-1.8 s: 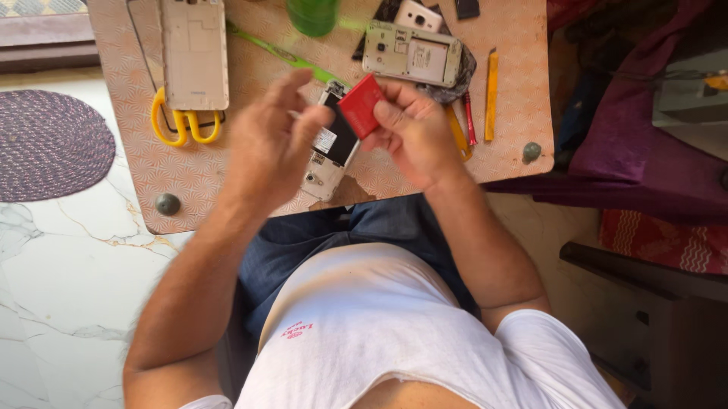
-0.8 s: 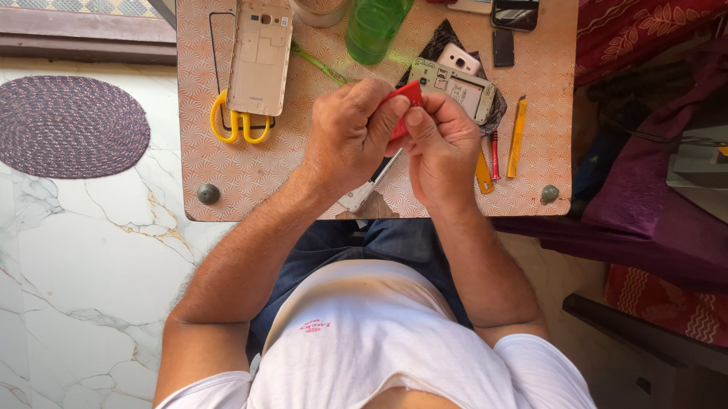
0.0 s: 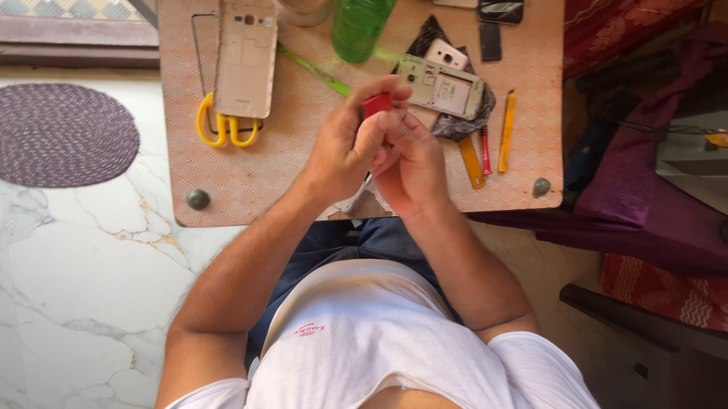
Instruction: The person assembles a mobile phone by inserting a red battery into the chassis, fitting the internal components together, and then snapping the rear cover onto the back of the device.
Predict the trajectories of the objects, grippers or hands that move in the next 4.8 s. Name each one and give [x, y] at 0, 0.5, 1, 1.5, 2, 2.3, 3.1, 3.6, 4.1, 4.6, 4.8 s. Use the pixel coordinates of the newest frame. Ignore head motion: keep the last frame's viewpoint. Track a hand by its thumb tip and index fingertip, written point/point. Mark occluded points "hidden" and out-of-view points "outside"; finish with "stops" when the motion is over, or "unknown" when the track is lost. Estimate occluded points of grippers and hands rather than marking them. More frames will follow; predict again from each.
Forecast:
red phone battery: [377, 107] [408, 100] [429, 87] [401, 126] [401, 132] [401, 132] [403, 131] [509, 60] [519, 105] [520, 102] [487, 100]
phone chassis with black battery bay: [362, 187] [370, 147] [371, 146] [363, 162] [371, 163] [372, 163] [361, 159] [356, 173] stops
small gold smartphone: [440, 87] [440, 87] [440, 87] [440, 87] [440, 87] [440, 87] [440, 87] [440, 87] [485, 77] [490, 72] [469, 99]
left hand: [382, 114]/[390, 82] [377, 134]/[355, 113] [370, 187]/[351, 125] [346, 191]/[355, 134] [369, 183]/[373, 135] [370, 183]/[372, 141] [352, 190]/[361, 138] [433, 98]/[443, 87] [435, 92]/[439, 55] [455, 101]/[455, 87] [446, 113]/[455, 102]
right hand: [396, 116]/[379, 117] [420, 96]/[416, 91] [429, 107]/[449, 67] [406, 131]/[421, 98] [446, 121]/[455, 70] [435, 116]/[438, 79] [398, 146]/[390, 107] [508, 62]/[521, 28] [537, 102]/[525, 76] [540, 101]/[548, 73] [504, 101]/[524, 76]

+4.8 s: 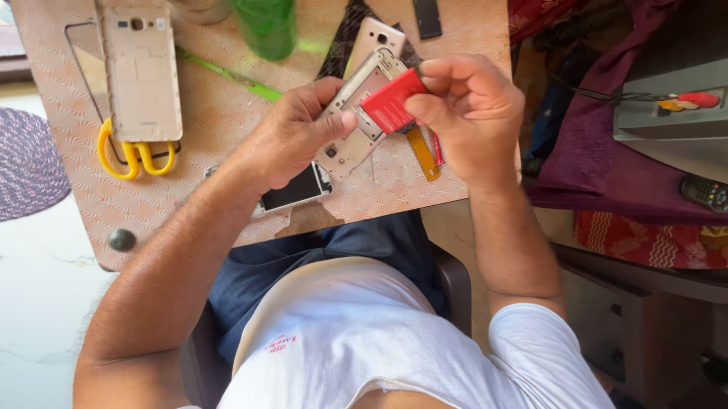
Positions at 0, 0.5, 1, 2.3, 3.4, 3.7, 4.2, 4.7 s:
red phone battery: [395, 101] [350, 106] [348, 109] [310, 135] [310, 140] [304, 140] hidden hidden
small gold smartphone: [359, 114] [315, 128] [309, 134] [287, 122] [298, 130] [285, 131] [289, 131] [291, 135]
rose-gold phone back cover: [374, 43] [374, 43] [374, 43] [366, 64] [369, 99] [351, 105] [314, 111] [315, 112]
left hand: [356, 119]/[368, 101] [324, 99]/[344, 99] [323, 103]/[339, 102] [304, 131]/[330, 79] [295, 95]/[335, 88] [280, 85]/[336, 88] [323, 117]/[339, 92] [316, 114]/[344, 90]
right hand: [413, 100]/[429, 69] [359, 103]/[366, 81] [358, 101]/[362, 85] [346, 93]/[386, 37] [391, 109]/[395, 93] [373, 118]/[381, 90] [329, 139]/[350, 113] [315, 181]/[351, 127]

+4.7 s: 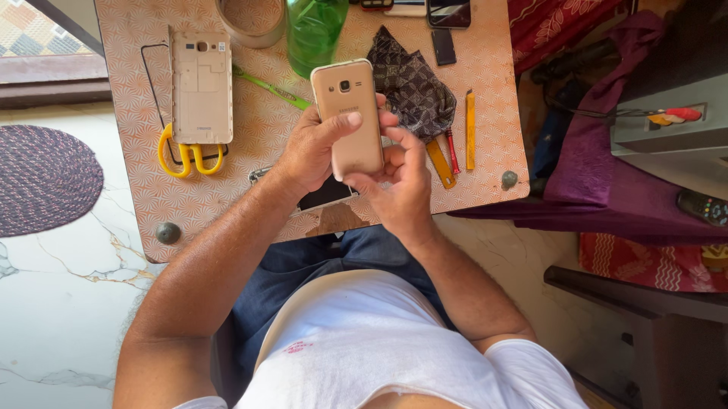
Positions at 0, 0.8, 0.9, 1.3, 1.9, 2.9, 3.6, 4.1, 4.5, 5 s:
small gold smartphone: [348, 119] [356, 135] [361, 135] [358, 138] [375, 106] [365, 110] [373, 137] [347, 151] [338, 156] [337, 140]
rose-gold phone back cover: [348, 119] [357, 135] [362, 135] [359, 139] [377, 106] [362, 115] hidden hidden hidden hidden
left hand: [356, 115]/[379, 98] [343, 98]/[345, 100] [347, 99]/[345, 102] [352, 112]/[350, 102] [379, 143]/[370, 101] [340, 103]/[335, 69] [352, 137]/[356, 119] [309, 130]/[346, 123] [306, 142]/[356, 125] [285, 89]/[346, 101]
right hand: [349, 177]/[384, 130] [376, 165]/[379, 160] [380, 162]/[386, 157] [381, 163]/[385, 160] [391, 151]/[393, 138] [387, 143]/[398, 129] [389, 162]/[406, 146] [365, 184]/[379, 168] [360, 193]/[364, 174] [361, 169]/[354, 156]

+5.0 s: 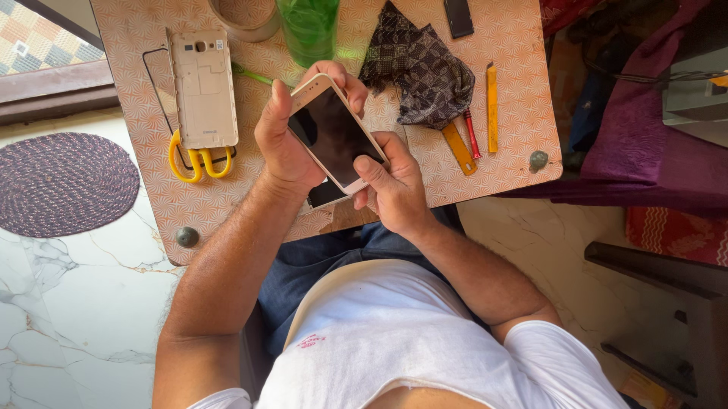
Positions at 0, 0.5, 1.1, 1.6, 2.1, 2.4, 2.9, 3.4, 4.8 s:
small gold smartphone: [333, 133] [330, 133] [328, 135] [325, 136] [324, 136] [325, 137] [325, 137] [324, 137] [334, 148]
left hand: [268, 87]/[337, 91] [274, 89]/[333, 89] [272, 95]/[330, 92] [268, 96]/[326, 92] [270, 97]/[325, 90] [271, 99]/[326, 92] [269, 100]/[325, 94] [272, 102]/[325, 94] [325, 105]/[333, 103]
right hand: [363, 160]/[357, 147] [361, 159]/[354, 146] [360, 159]/[353, 148] [358, 159]/[351, 148] [358, 159]/[351, 148] [358, 160]/[352, 151] [357, 159]/[350, 148] [358, 159]/[352, 152] [368, 133]/[360, 132]

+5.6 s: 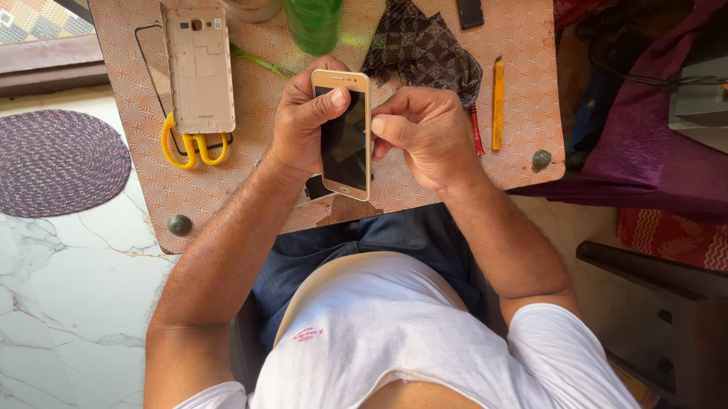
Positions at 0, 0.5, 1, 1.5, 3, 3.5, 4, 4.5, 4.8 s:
phone chassis with black battery bay: [316, 189] [316, 189] [316, 189] [316, 189] [316, 189] [316, 189] [330, 157] [303, 189] [299, 189]
small gold smartphone: [342, 135] [343, 136] [343, 135] [344, 135] [531, 10] [504, 35] [456, 33] stops
left hand: [342, 92]/[344, 91] [342, 91]/[345, 91] [342, 92]/[345, 92] [343, 92]/[346, 93] [364, 85]/[355, 63] [358, 137]/[350, 111] [315, 186]/[301, 145] [263, 210]/[225, 173] [276, 204]/[257, 166]
right hand: [379, 122]/[376, 122] [379, 122]/[376, 123] [379, 121]/[378, 123] [380, 121]/[379, 123] [555, 13]/outside [522, 29]/[538, 20] [373, 179]/[356, 126] [338, 191]/[340, 161] [344, 188]/[344, 167]

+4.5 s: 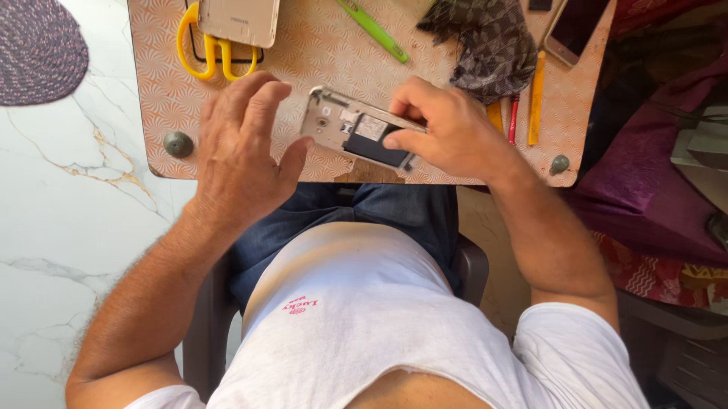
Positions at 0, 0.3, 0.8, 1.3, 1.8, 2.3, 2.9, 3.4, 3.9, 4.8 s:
phone chassis with black battery bay: [361, 131] [367, 130] [354, 115] [355, 113] [354, 113] [354, 115] [354, 125] [354, 127] [359, 129] [368, 104]
large beige phone back cover: [239, 19] [239, 19] [239, 19] [239, 19] [239, 19] [239, 19] [239, 19] [239, 19] [239, 19] outside
left hand: [305, 143]/[283, 84] [327, 139]/[308, 91] [304, 114]/[311, 93] [302, 126]/[307, 79] [304, 129]/[305, 80] [302, 128]/[306, 77] [305, 132]/[310, 81] [305, 134]/[312, 85] [316, 140]/[301, 74] outside
right hand: [389, 145]/[400, 113] [404, 141]/[408, 119] [398, 175]/[400, 104] [398, 176]/[404, 105] [399, 173]/[404, 103] [397, 174]/[402, 105] [398, 161]/[402, 119] [395, 166]/[402, 125] [398, 163]/[407, 121] [386, 128]/[403, 92]

